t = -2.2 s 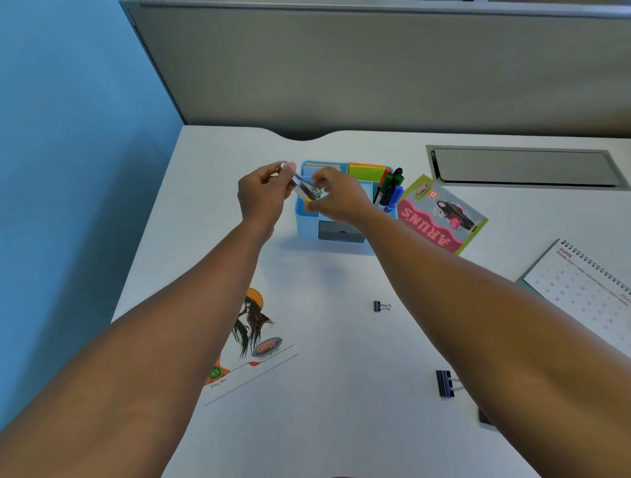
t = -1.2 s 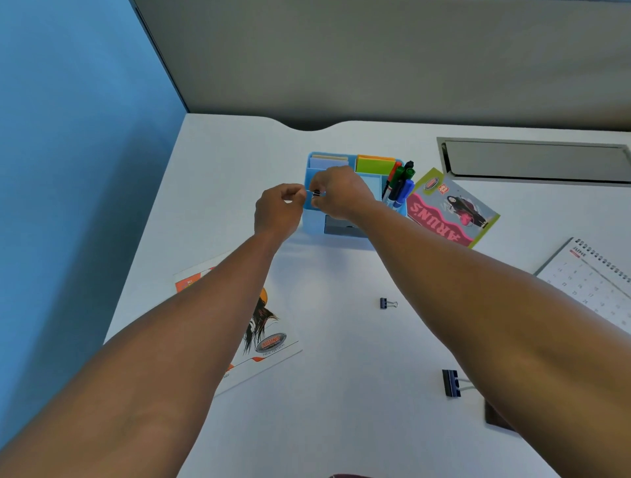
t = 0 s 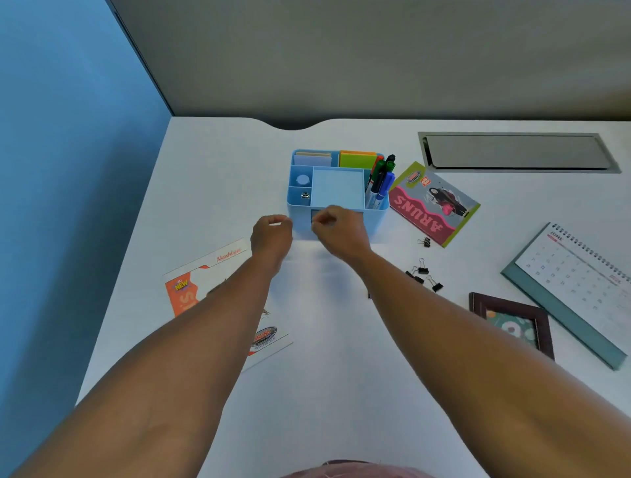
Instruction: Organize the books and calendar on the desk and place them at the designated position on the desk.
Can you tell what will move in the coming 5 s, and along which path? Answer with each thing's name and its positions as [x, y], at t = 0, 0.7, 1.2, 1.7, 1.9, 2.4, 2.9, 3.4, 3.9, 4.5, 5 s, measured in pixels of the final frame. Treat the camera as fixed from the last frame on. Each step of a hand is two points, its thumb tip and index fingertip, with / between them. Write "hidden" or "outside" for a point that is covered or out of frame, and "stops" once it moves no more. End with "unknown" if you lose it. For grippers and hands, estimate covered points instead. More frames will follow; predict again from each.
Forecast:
translucent plastic organizer drawer: [333, 225] [333, 225] [335, 225] [334, 227] [334, 233] [337, 247] [359, 248] stops
small black binder clip: [371, 294] [371, 294] [371, 294] [371, 294] [371, 294] [371, 294] [371, 294] [375, 293] [380, 292] [370, 287] [366, 271]
small black binder clip: hidden [409, 275] [409, 275] [409, 275] [409, 275] [409, 275] hidden hidden hidden [396, 280] [393, 270]
left hand: [287, 219]/[286, 218] [306, 234]/[286, 225] [306, 237]/[288, 216] [300, 238]/[286, 218] [296, 243]/[286, 224] [299, 240]/[304, 240] [344, 220]/[341, 219] [396, 292]/[392, 276] [382, 298]/[386, 289] [381, 290]/[381, 286] [387, 267]/[383, 262]
right hand: [316, 224]/[313, 225] [333, 228]/[333, 236] [335, 220]/[334, 231] [335, 226]/[331, 235] [334, 236]/[330, 244] [333, 251]/[329, 259] [378, 228]/[374, 253] [413, 261]/[417, 247] [410, 281]/[405, 274] [389, 282]/[395, 265] [395, 274]/[396, 265]

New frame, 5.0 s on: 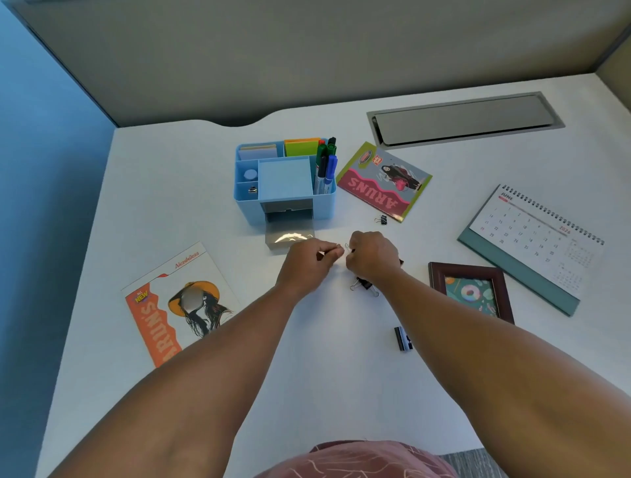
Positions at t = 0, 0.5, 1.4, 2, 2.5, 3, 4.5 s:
small black binder clip: [321, 255] [282, 225] [279, 231] stops
small black binder clip: [351, 251] [310, 219] [304, 230] [300, 237] stops
small black binder clip: [359, 261] [359, 261] [359, 261] [359, 261] [354, 278] [325, 233] [290, 236]
small black binder clip: [361, 246] [361, 246] [361, 246] [368, 262] [363, 264] [346, 231] [303, 233]
left hand: [341, 248]/[338, 244] [285, 220]/[282, 218] [332, 230]/[330, 228] [364, 291]/[363, 270] [357, 287]/[356, 278] [335, 235]/[327, 231] [379, 274]/[375, 261]
right hand: [353, 254]/[353, 245] [313, 222]/[311, 218] [352, 250]/[354, 244] [362, 261]/[369, 255] [362, 263]/[367, 258] [349, 233]/[348, 226] [386, 254]/[392, 245]

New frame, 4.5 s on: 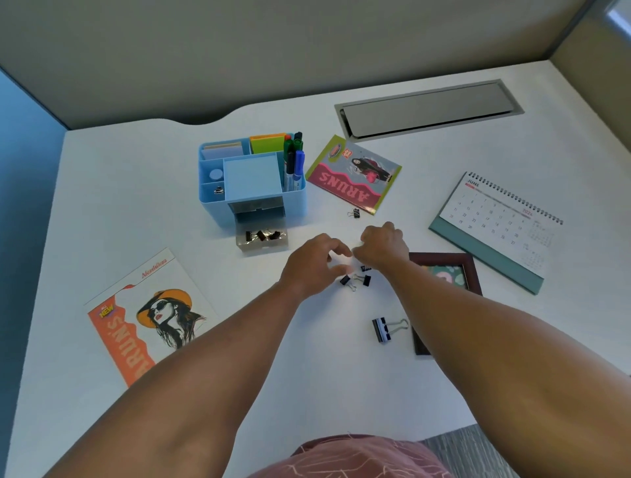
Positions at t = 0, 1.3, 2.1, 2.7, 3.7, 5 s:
small black binder clip: [366, 267] [304, 232] [288, 224] [279, 220] stops
small black binder clip: [345, 281] [345, 281] [345, 281] hidden [336, 268] [270, 237]
small black binder clip: [367, 281] [367, 281] [367, 281] [367, 281] [348, 269] hidden
left hand: [354, 268]/[349, 255] [294, 225]/[290, 217] [288, 225]/[289, 221] [345, 267]/[346, 249] [336, 274]/[337, 266] [288, 235]/[290, 226]
right hand: [361, 248]/[366, 238] [307, 228]/[306, 222] [328, 232]/[325, 231] [346, 280]/[361, 261] [357, 263]/[352, 259] [319, 237]/[320, 232]

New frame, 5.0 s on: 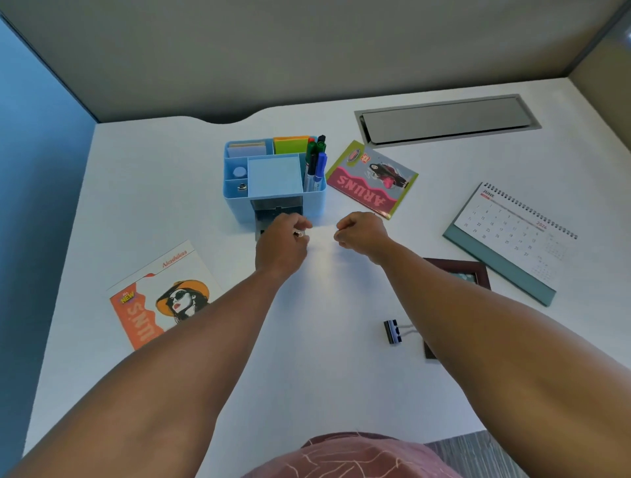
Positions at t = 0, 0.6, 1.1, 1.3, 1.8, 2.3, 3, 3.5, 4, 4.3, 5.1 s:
small black binder clip: [373, 217] [373, 217] [373, 217] [373, 217] [358, 225] [345, 233] [320, 224] [323, 223] [321, 223] [311, 217] [287, 221]
left hand: [306, 234]/[309, 226] [386, 319]/[375, 296] [350, 278]/[346, 270] [324, 258]/[313, 250] [297, 256]/[245, 248] [294, 259]/[242, 248] [294, 259]/[242, 247] [294, 259]/[242, 248] [294, 259]/[243, 249] [293, 259]/[242, 248] [280, 245]/[227, 222]
right hand: [337, 237]/[337, 233] [368, 271]/[369, 267] [365, 265]/[369, 261] [369, 249]/[370, 233] [367, 236]/[367, 209] [349, 236]/[348, 235] [318, 238]/[322, 219] [319, 221]/[326, 212] [319, 229]/[318, 220] [311, 219]/[309, 215] [281, 244]/[317, 211]

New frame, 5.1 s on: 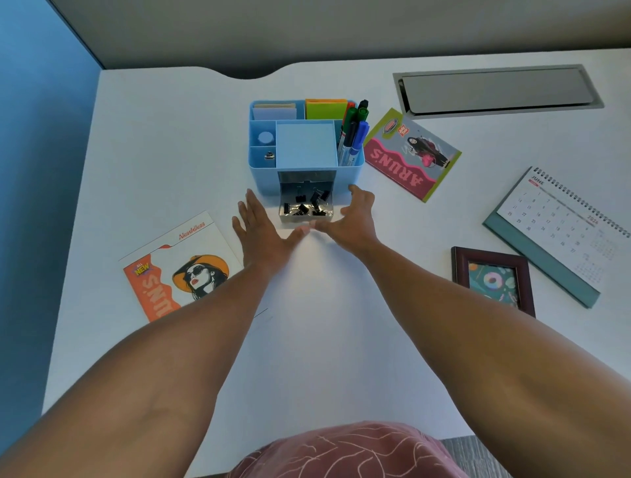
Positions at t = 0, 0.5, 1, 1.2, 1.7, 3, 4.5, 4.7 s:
translucent plastic organizer drawer: [307, 207] [308, 202] [307, 191] [307, 189] [307, 188] [304, 187] hidden hidden
left hand: [307, 223]/[249, 194] [300, 213]/[253, 182] [289, 200]/[254, 177] [285, 195]/[252, 177] [279, 189]/[252, 182] [276, 191]/[250, 180] [281, 210]/[251, 185] [285, 222]/[257, 201]
right hand: [308, 222]/[348, 188] [315, 213]/[356, 176] [318, 197]/[355, 174] [318, 193]/[355, 174] [321, 189]/[355, 174] [302, 187]/[303, 195] [293, 215]/[301, 222] [300, 237]/[313, 241]

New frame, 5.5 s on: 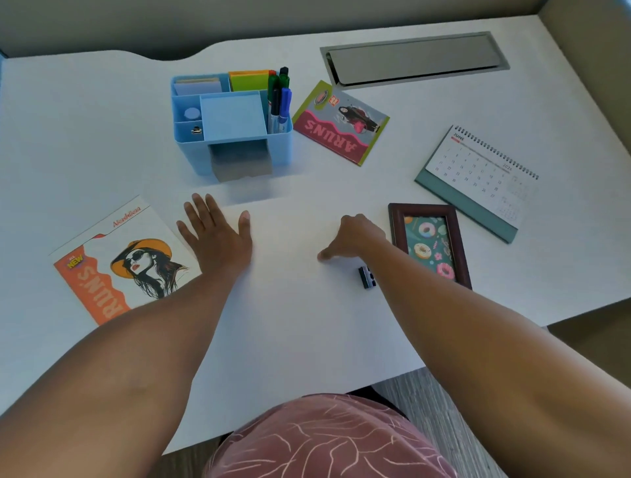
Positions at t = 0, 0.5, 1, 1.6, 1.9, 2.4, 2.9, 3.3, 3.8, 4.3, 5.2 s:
large black binder clip: [367, 277] [365, 286] [303, 245] [234, 151] [226, 139] [229, 148] [235, 157] [236, 158] [233, 149] [233, 149] hidden
left hand: [241, 216]/[205, 201] [244, 215]/[205, 201] [245, 215]/[206, 201] [245, 213]/[205, 199] [243, 212]/[203, 197] [241, 176]/[177, 155] [239, 173]/[176, 143] [236, 172]/[180, 143] [231, 170]/[182, 144] [225, 163]/[178, 139] [210, 145]/[179, 135]
right hand: [320, 256]/[344, 234] [355, 288]/[360, 270] [303, 234]/[316, 230] [241, 155]/[245, 148] [235, 139]/[243, 137] [246, 146]/[244, 140] [249, 149]/[248, 149] [256, 157]/[260, 148] [251, 158]/[255, 146] [258, 151]/[283, 149] [258, 143]/[291, 140]

